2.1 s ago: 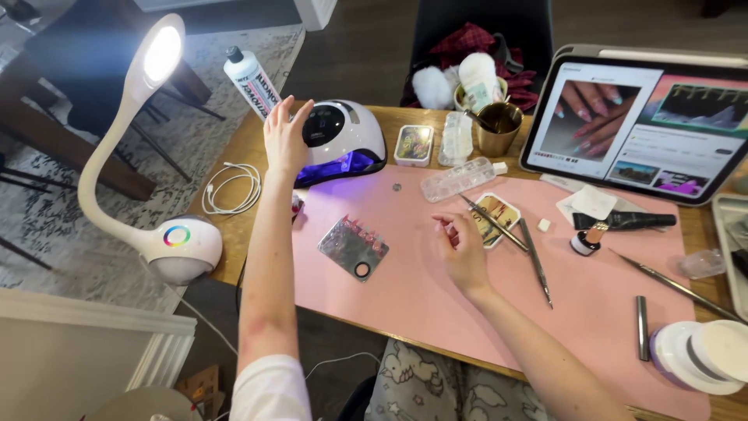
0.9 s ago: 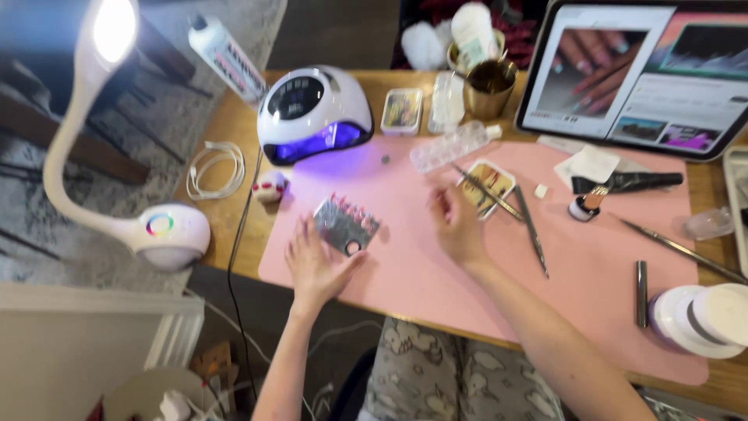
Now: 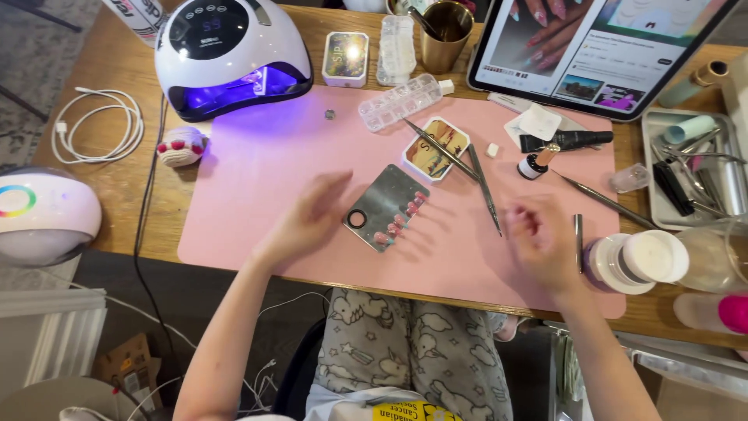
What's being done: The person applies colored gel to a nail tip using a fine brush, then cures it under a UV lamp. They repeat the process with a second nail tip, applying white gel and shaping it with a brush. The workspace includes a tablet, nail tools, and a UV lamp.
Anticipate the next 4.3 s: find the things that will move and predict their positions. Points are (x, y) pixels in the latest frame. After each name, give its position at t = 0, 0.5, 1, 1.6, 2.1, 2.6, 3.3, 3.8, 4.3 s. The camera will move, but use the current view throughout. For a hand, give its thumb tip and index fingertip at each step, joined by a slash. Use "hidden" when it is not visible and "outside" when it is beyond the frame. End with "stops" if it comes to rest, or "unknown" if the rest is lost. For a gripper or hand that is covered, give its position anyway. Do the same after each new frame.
metal palette with nail tips: (387, 207) (408, 210) (411, 212) (409, 212) (412, 211) (408, 212) (364, 196) (346, 184) (346, 184)
pink nail tip: (411, 208) (431, 221) (437, 216) (433, 224) (432, 222) (426, 225) (511, 208) (510, 206) (498, 201)
left hand: (337, 215)/(348, 174) (385, 237)/(392, 187) (385, 236)/(392, 187) (377, 230)/(390, 188) (406, 260)/(389, 189) (393, 250)/(386, 186) (340, 235)/(346, 163) (311, 232)/(313, 179) (432, 191)/(456, 188)
right hand: (509, 215)/(511, 202) (435, 221)/(431, 209) (443, 225)/(447, 207) (436, 227)/(435, 214) (436, 225)/(434, 214) (432, 225)/(429, 216) (502, 212)/(512, 191) (516, 221)/(527, 202) (482, 238)/(493, 239)

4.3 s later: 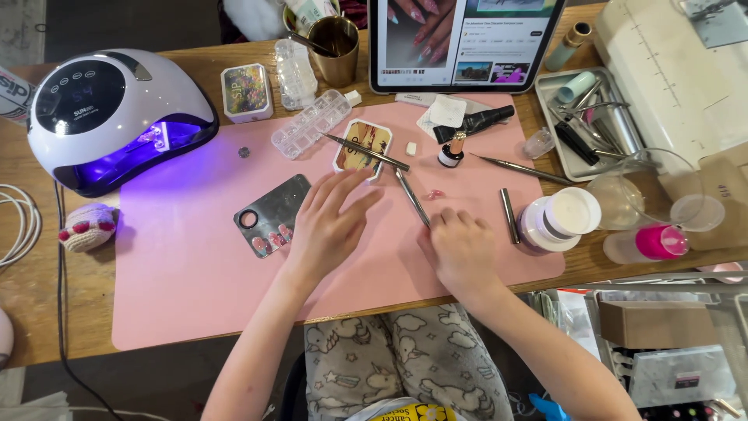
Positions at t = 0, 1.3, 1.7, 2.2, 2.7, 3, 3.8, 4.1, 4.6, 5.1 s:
metal dotting tool: (413, 199) (444, 173) stops
white lint-free wipe: (446, 111) (446, 111) (446, 111) (446, 111) (446, 111) (446, 111) (421, 113) (400, 147) (403, 152) (425, 134)
left hand: (361, 203)/(381, 194) (464, 263)/(481, 249) (397, 219)/(407, 213) (496, 270)/(511, 263) (436, 200)/(445, 195) (368, 158)/(376, 149) (389, 162)/(385, 139) (388, 154)/(384, 150) (390, 156)/(385, 153) (403, 161)/(400, 155)
right hand: (425, 232)/(436, 230) (580, 291)/(576, 296) (581, 291)/(577, 301) (662, 320)/(664, 321) (603, 219)/(606, 204) (467, 124)/(463, 115) (431, 95)/(435, 103) (397, 147)/(403, 147) (383, 160)/(391, 157) (426, 132)/(430, 131)

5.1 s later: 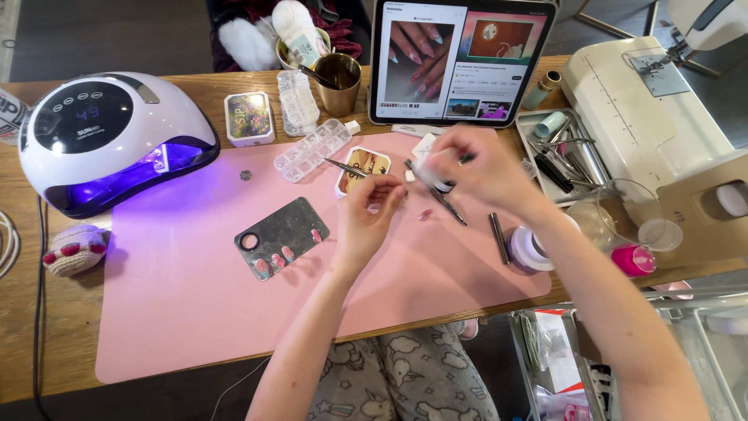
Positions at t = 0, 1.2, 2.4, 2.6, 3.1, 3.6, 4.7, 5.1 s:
white lint-free wipe: (428, 164) hidden (522, 292) (521, 296) hidden hidden hidden (463, 141)
left hand: (406, 187)/(403, 182) (406, 197)/(410, 189) (507, 294)/(506, 299) (505, 294)/(504, 297) (409, 142)/(395, 152) (641, 258)/(660, 219) outside outside
right hand: (430, 162)/(433, 161) (687, 285)/(684, 270) (547, 288)/(557, 260) (539, 284)/(546, 286) outside outside outside outside

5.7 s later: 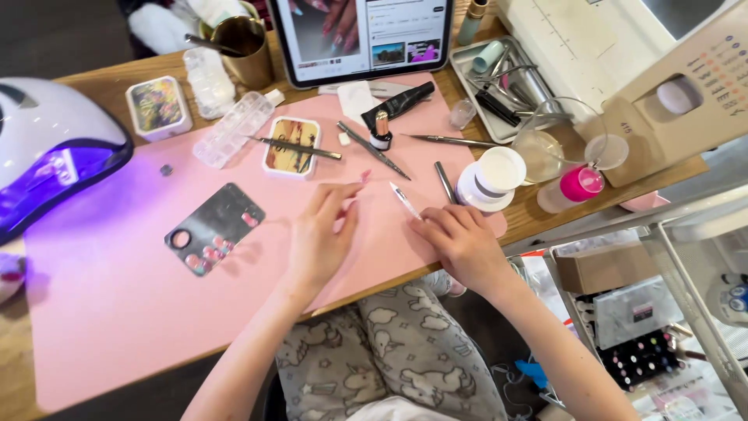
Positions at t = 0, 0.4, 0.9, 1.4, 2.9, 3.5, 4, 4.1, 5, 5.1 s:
left hand: (354, 206)/(364, 186) (497, 205)/(494, 130) (507, 200)/(497, 131) (502, 208)/(496, 134) (510, 209)/(499, 133) (510, 205)/(497, 129) (509, 207)/(489, 133) stops
right hand: (432, 237)/(416, 222) (518, 184)/(511, 157) (502, 191)/(504, 164) (497, 200)/(491, 170) (521, 192)/(502, 182) (509, 180)/(508, 172) (518, 201)/(503, 168) (510, 198)/(500, 159) (515, 211)/(508, 168) (510, 211)/(505, 170)

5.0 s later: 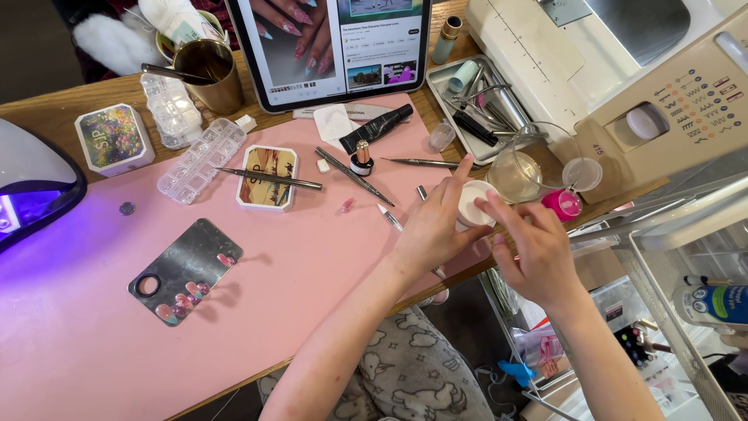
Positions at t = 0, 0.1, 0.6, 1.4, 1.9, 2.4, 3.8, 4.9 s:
glitter-handled silicone nail brush: (410, 241) (410, 241) (410, 241) (410, 241) (410, 241) (410, 241) (555, 195) (529, 169)
left hand: (489, 231)/(467, 156) (488, 231)/(467, 157) (483, 232)/(468, 157) (490, 230)/(467, 156) (493, 232)/(467, 155) (474, 237)/(464, 153) (477, 229)/(456, 151) (474, 223)/(467, 176)
right hand: (496, 236)/(487, 194) (491, 235)/(484, 196) (485, 238)/(473, 196) (505, 247)/(491, 201) (515, 231)/(507, 183) (522, 230)/(519, 191) (523, 194)/(522, 192) (503, 186)/(504, 180)

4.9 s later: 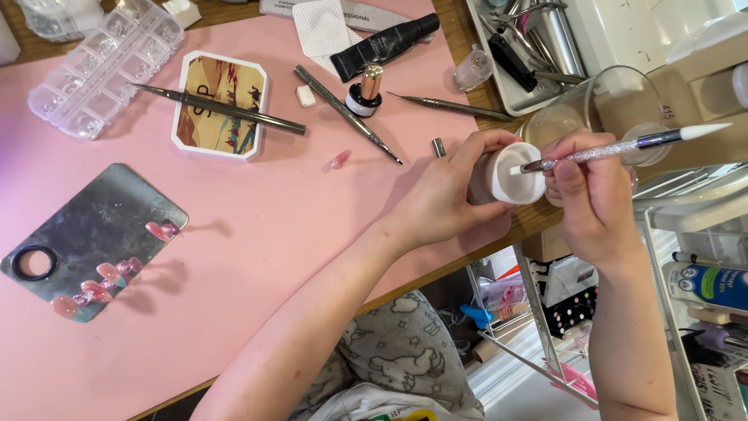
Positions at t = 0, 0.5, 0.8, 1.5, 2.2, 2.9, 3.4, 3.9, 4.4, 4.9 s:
glitter-handled silicone nail brush: (614, 149) (605, 148) (605, 145) (653, 166) (667, 189) (675, 202) (680, 207) (643, 173) (634, 177) (619, 162)
left hand: (511, 206)/(514, 144) (511, 210)/(515, 146) (512, 210)/(516, 146) (517, 175)/(527, 156) (521, 163)/(511, 159) (517, 169)/(531, 145) (509, 175)/(511, 146) (528, 210)/(526, 119) (513, 212)/(519, 120) (510, 212)/(511, 141)
right hand: (565, 164)/(558, 153) (559, 163)/(548, 155) (553, 160)/(544, 151) (599, 169)/(591, 168) (627, 185)/(619, 182) (628, 198)/(619, 192) (637, 202)/(624, 196) (593, 175)/(585, 166) (582, 177)/(580, 172) (568, 169)/(565, 161)

